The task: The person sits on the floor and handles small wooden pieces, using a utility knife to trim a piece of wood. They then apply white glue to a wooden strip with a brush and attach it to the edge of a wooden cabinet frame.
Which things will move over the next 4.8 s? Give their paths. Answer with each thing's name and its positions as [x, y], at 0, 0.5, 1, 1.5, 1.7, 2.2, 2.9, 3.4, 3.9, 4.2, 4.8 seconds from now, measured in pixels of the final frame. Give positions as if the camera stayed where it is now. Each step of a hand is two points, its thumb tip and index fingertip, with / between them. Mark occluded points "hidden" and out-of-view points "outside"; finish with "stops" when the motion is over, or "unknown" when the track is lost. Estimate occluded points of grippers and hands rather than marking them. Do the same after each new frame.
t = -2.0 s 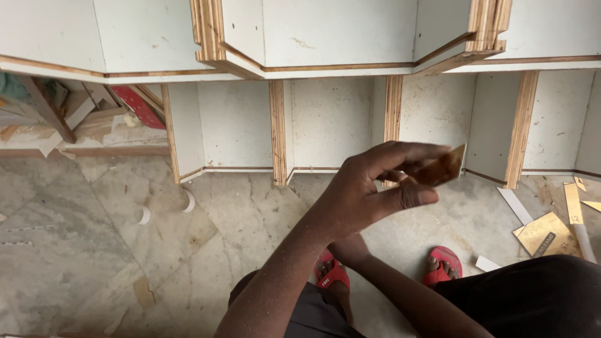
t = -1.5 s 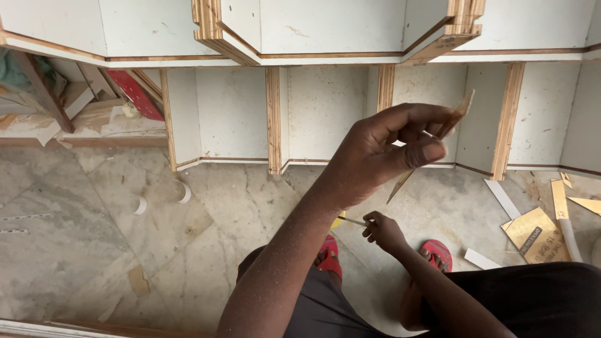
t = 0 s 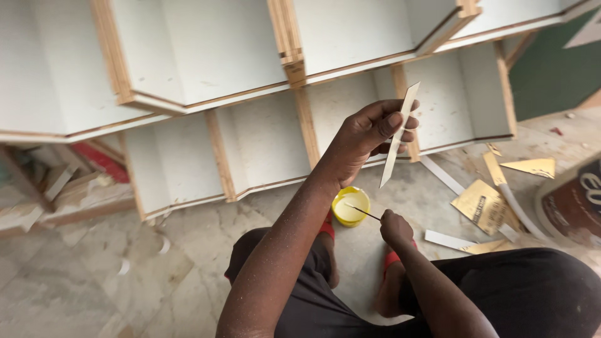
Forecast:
white and gold laminate strip: [399, 134] [399, 139] [396, 137] [380, 141] [373, 141] [363, 134] [374, 127] [381, 121] [400, 51] [403, 40] [404, 43]
thin glue applicator stick: [368, 214] [371, 220] [372, 214] [377, 211] [381, 213] [446, 167] [436, 119] [497, 66] [490, 23] [485, 18] [505, 11]
left hand: [396, 117]/[413, 106] [396, 123]/[413, 113] [393, 123]/[410, 111] [374, 124]/[391, 115] [365, 125]/[384, 121] [346, 108]/[379, 105] [354, 111]/[382, 99] [363, 105]/[391, 95] [380, 31]/[406, 23] [385, 23]/[411, 19] [385, 23]/[410, 25]
right hand: [386, 220]/[386, 220] [389, 225]/[389, 225] [390, 219]/[387, 217] [404, 209]/[401, 208] [404, 215]/[404, 214] [479, 192]/[466, 188] [479, 145]/[470, 139] [532, 116]/[535, 92] [516, 77]/[526, 63] [519, 58]/[530, 45] [516, 54]/[525, 43]

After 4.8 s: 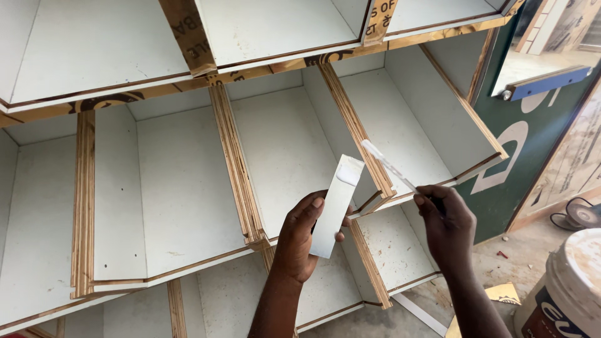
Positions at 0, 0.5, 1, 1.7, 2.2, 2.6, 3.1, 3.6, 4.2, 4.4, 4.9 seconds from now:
thin glue applicator stick: [399, 176] [373, 192] [386, 180] [365, 196] [373, 190] [370, 193] [373, 191] [378, 191] [363, 202] [363, 198] [365, 209]
left hand: [319, 199]/[339, 194] [318, 199]/[336, 192] [319, 202]/[336, 194] [318, 204]/[334, 195] [316, 207]/[334, 200] [314, 208]/[331, 200] [313, 210]/[331, 202] [313, 209]/[331, 203] [314, 206]/[334, 199] [314, 209]/[335, 201] [310, 206]/[324, 194]
right hand: [417, 199]/[420, 192] [400, 215]/[398, 208] [412, 202]/[414, 196] [396, 216]/[394, 209] [396, 213]/[394, 205] [394, 215]/[392, 208] [393, 213]/[392, 204] [402, 215]/[400, 207] [390, 223]/[389, 218] [386, 221]/[386, 215] [388, 234]/[390, 227]

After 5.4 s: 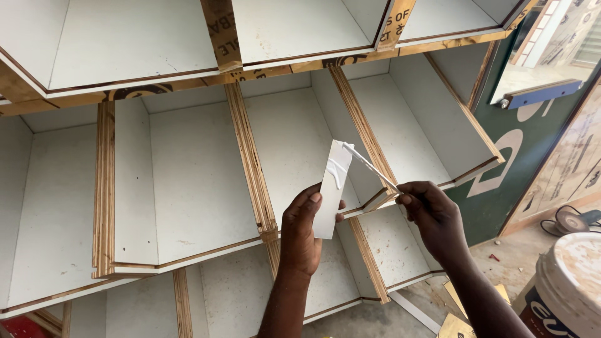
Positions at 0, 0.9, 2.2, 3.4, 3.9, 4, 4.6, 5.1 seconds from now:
white and gold laminate strip: [332, 190] [329, 179] [332, 148] [335, 144] [331, 140] [334, 141] [321, 143] [322, 145]
thin glue applicator stick: [380, 175] [354, 182] [365, 154] [367, 150] [363, 173] [360, 161] [377, 186] [352, 175]
left hand: [317, 195]/[330, 184] [320, 193]/[329, 172] [307, 174]/[325, 163] [318, 182]/[322, 183] [316, 180]/[319, 178] [317, 180]/[322, 179] [308, 181]/[313, 181] [310, 183]/[315, 181]
right hand: [403, 198]/[399, 190] [376, 204]/[376, 196] [391, 177]/[391, 172] [392, 173]/[390, 165] [388, 195]/[384, 188] [384, 186]/[382, 178] [403, 205]/[401, 195] [381, 199]/[371, 187]

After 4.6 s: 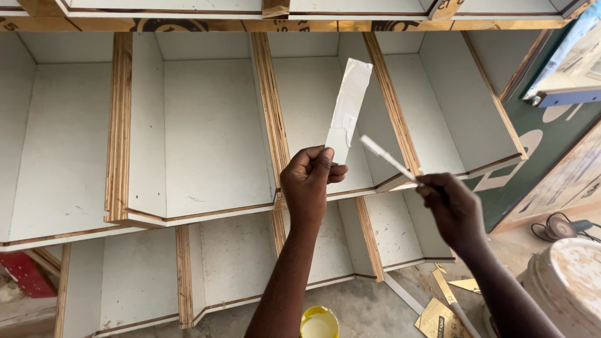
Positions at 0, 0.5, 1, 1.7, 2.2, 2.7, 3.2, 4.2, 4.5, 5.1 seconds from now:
white and gold laminate strip: [347, 111] [349, 113] [344, 114] [348, 114] [369, 118] [354, 122] [352, 108] [347, 111] [344, 108] [342, 107]
thin glue applicator stick: [396, 164] [373, 149] [367, 149] [403, 131] [405, 133] [397, 130] [395, 115] [365, 131] [366, 130] [373, 111]
left hand: [328, 150]/[332, 151] [331, 152]/[334, 152] [328, 153]/[331, 152] [337, 155]/[342, 161] [349, 162]/[361, 149] [350, 168]/[355, 148] [336, 164]/[334, 138] [314, 154]/[331, 136] [310, 151]/[329, 134] [311, 149]/[328, 131]
right hand: [422, 187]/[420, 177] [400, 178]/[392, 164] [387, 174]/[383, 159] [370, 169]/[366, 169] [382, 167]/[376, 175] [379, 168]/[374, 176] [416, 138]/[410, 129] [382, 147]/[377, 134] [386, 146]/[379, 133] [391, 135]/[386, 122]

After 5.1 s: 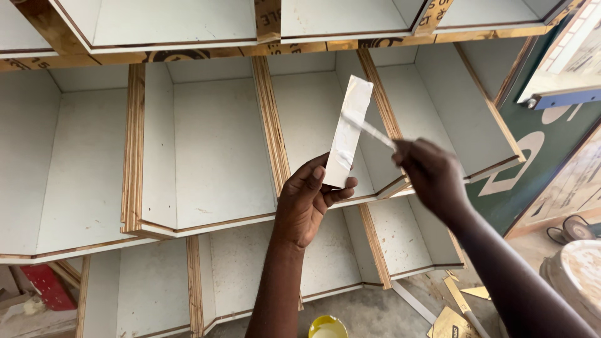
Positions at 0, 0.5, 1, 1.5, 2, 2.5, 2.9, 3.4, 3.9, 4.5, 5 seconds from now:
thin glue applicator stick: [378, 134] [391, 123] [410, 94] [396, 113] [384, 139] [391, 109] [376, 139] [395, 118] [372, 133] [388, 152] [373, 130]
right hand: [396, 156]/[391, 144] [406, 143]/[406, 128] [427, 115]/[430, 103] [413, 137]/[410, 126] [399, 156]/[395, 143] [401, 141]/[396, 130] [384, 163]/[387, 150] [403, 148]/[397, 136] [376, 158]/[368, 147] [412, 168]/[407, 154] [393, 148]/[398, 143]

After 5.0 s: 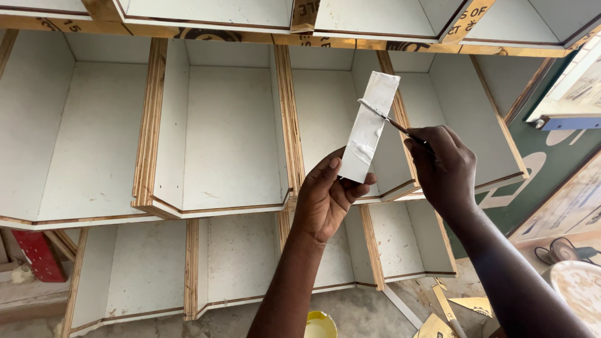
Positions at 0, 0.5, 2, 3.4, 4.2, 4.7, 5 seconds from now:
white and gold laminate strip: [369, 127] [366, 124] [386, 134] [365, 126] [333, 176] [338, 176] [347, 180]
thin glue applicator stick: [392, 121] [420, 129] [437, 103] [409, 153] [380, 190] [389, 194] [376, 200]
left hand: [335, 159]/[355, 148] [333, 156]/[351, 146] [345, 168]/[362, 155] [348, 173]/[364, 152] [309, 155]/[325, 134] [315, 151]/[335, 134] [322, 154]/[343, 138]
right hand: [410, 142]/[416, 137] [449, 146]/[451, 140] [464, 125]/[458, 116] [382, 180]/[377, 182] [369, 217]/[361, 219] [396, 213]/[381, 208] [384, 212]/[376, 205]

